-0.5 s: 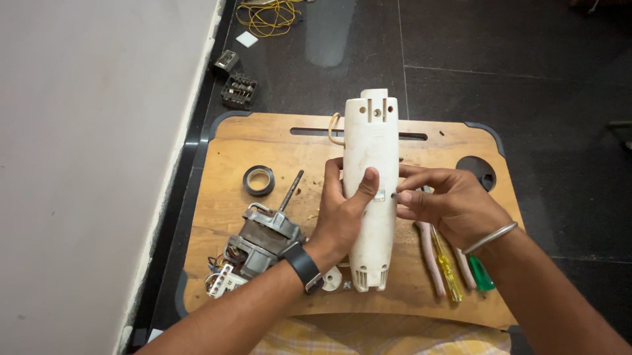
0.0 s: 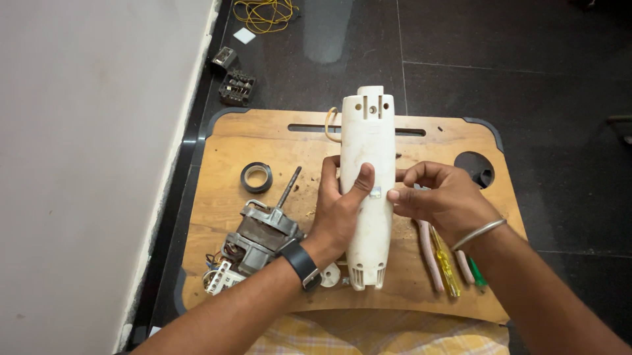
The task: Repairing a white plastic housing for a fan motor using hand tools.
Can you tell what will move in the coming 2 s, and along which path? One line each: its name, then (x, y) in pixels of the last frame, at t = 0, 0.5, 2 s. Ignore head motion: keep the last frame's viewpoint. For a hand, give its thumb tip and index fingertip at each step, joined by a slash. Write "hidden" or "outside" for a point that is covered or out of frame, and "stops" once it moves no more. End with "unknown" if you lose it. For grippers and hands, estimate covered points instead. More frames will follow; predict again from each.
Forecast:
small dark screw: (386, 191) (381, 189) (368, 185)
green-handled screwdriver: (471, 260) (471, 260) (447, 221)
right hand: (395, 194)/(406, 189) (446, 191)/(441, 184) (370, 196)/(374, 183)

